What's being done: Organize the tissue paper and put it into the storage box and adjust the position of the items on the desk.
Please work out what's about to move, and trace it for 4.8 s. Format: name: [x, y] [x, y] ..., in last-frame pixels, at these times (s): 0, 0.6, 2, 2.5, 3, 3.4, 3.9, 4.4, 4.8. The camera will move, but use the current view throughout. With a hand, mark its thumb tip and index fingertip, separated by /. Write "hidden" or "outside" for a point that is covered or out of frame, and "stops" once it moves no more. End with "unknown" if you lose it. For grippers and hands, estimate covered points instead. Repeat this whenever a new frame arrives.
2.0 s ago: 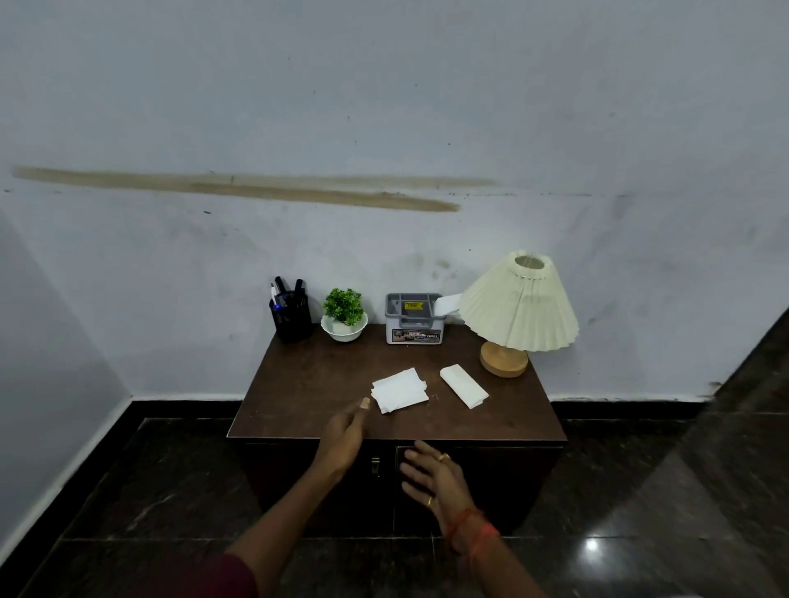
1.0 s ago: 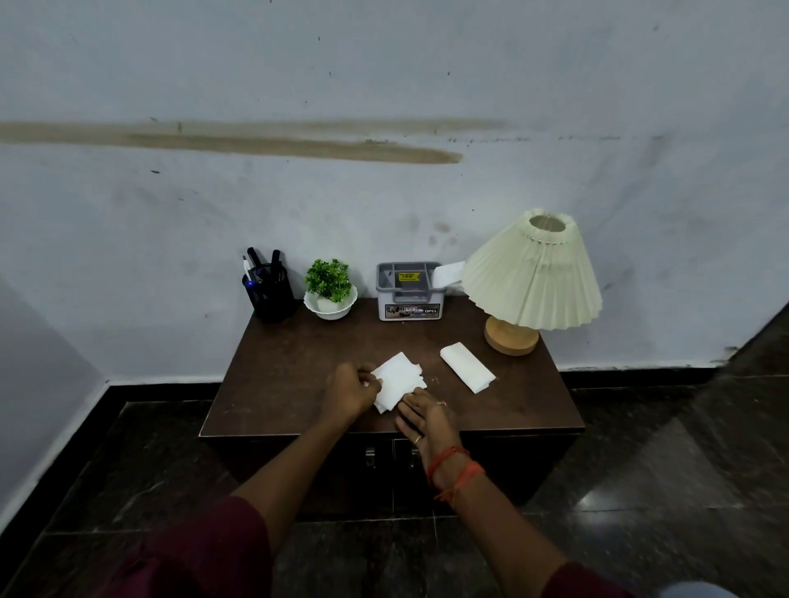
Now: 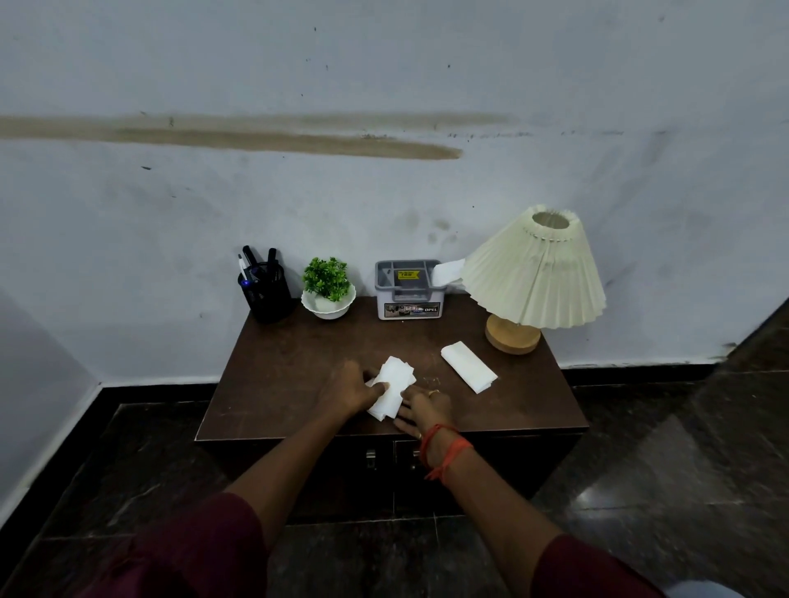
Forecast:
stack of white tissues: [392, 386] [384, 390] [386, 368] [384, 363] [389, 364] [388, 348] [380, 301] [380, 257] [381, 249]
left hand: [389, 383]/[378, 393] [376, 388]/[373, 382] [380, 361]/[382, 362] [361, 353]/[374, 356] [373, 368]/[378, 352] [383, 341]/[385, 346] [377, 301]/[366, 299] [384, 262]/[379, 262] [363, 226]/[379, 245]
right hand: [402, 395]/[398, 388] [389, 393]/[394, 385] [394, 365]/[386, 355] [396, 366]/[394, 355] [398, 374]/[402, 366] [406, 352]/[405, 334] [406, 314]/[407, 295] [394, 252]/[387, 253] [391, 238]/[381, 241]

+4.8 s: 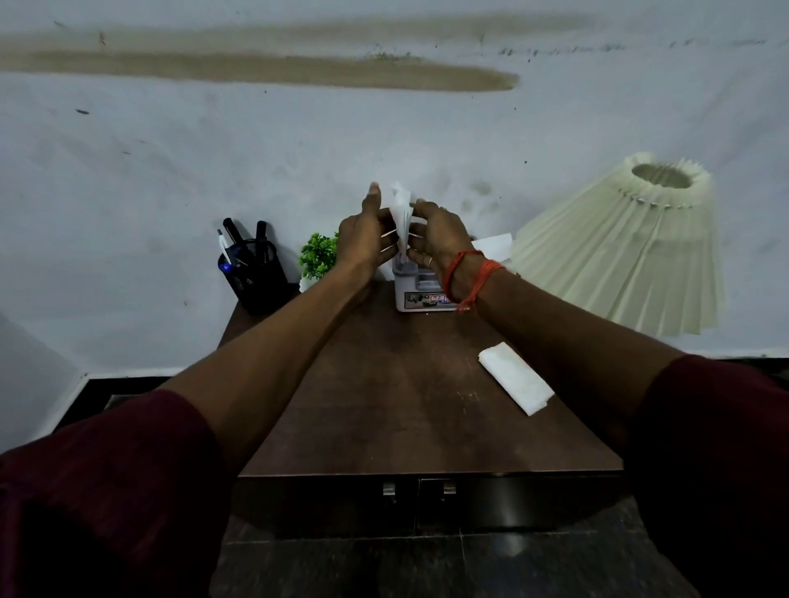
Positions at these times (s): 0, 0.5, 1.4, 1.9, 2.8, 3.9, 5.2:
stack of white tissues: [401, 222] [406, 230] [405, 250] stops
folded white tissue: [515, 379] [515, 379] [515, 379] [515, 379] [483, 348] [437, 243] [429, 255]
left hand: [377, 190]/[399, 216] [383, 197]/[409, 222] [409, 260]/[438, 277] [465, 323]/[480, 347] [441, 297]/[471, 313] [401, 202]/[425, 228] [387, 208]/[414, 235]
right hand: [415, 207]/[402, 211] [419, 208]/[404, 225] [446, 266]/[436, 285] [530, 325]/[513, 338] [471, 337]/[474, 312] [450, 230]/[435, 214] [447, 259]/[433, 233]

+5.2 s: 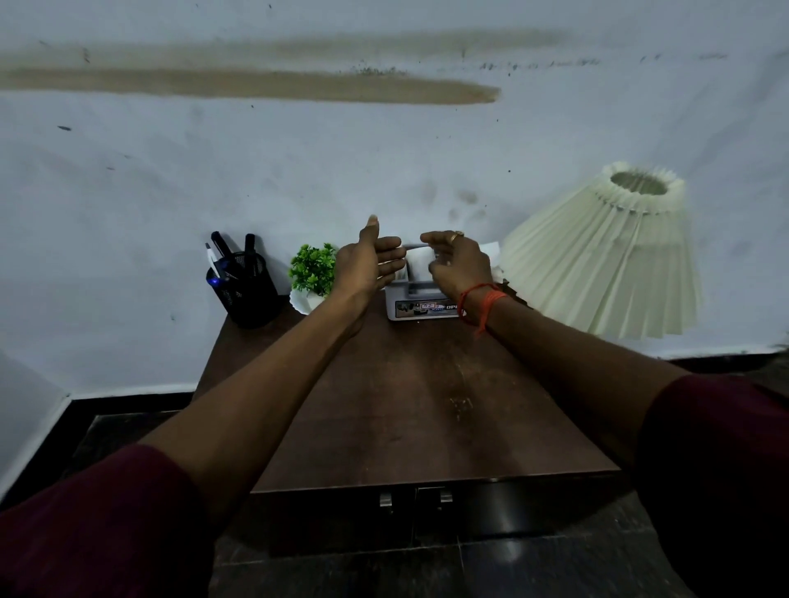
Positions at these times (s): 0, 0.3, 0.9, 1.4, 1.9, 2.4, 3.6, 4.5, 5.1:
table lamp with pleated shade: [604, 261] [604, 261] [604, 261] [604, 261] [605, 265] [592, 249] [584, 242] stops
left hand: [376, 219]/[404, 244] [361, 235]/[393, 258] [454, 306]/[486, 326] [511, 310]/[530, 332] [516, 304]/[532, 330] [517, 294]/[532, 317] [394, 293]/[409, 304] [363, 280]/[379, 287] [273, 312]/[288, 311]
right hand: [437, 267]/[422, 242] [434, 295]/[418, 261] [533, 388]/[518, 342] [601, 376]/[600, 345] [610, 343]/[598, 335] [604, 328]/[592, 320] [494, 338]/[489, 315] [426, 324]/[442, 292] [348, 339]/[354, 318]

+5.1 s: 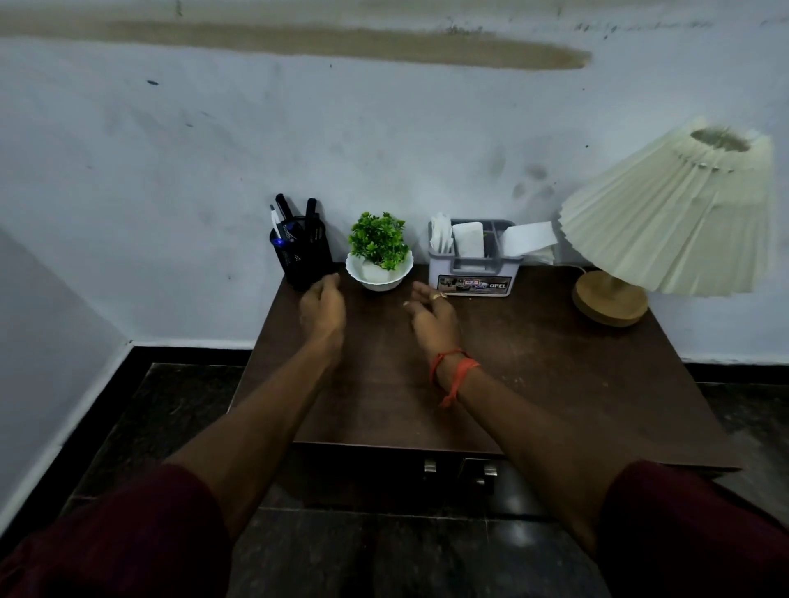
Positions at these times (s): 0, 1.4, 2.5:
left hand: [334, 275]/[347, 277] [399, 352]/[391, 329] [317, 443]/[309, 399]
right hand: [403, 309]/[409, 289] [400, 356]/[399, 324] [535, 428]/[540, 382]

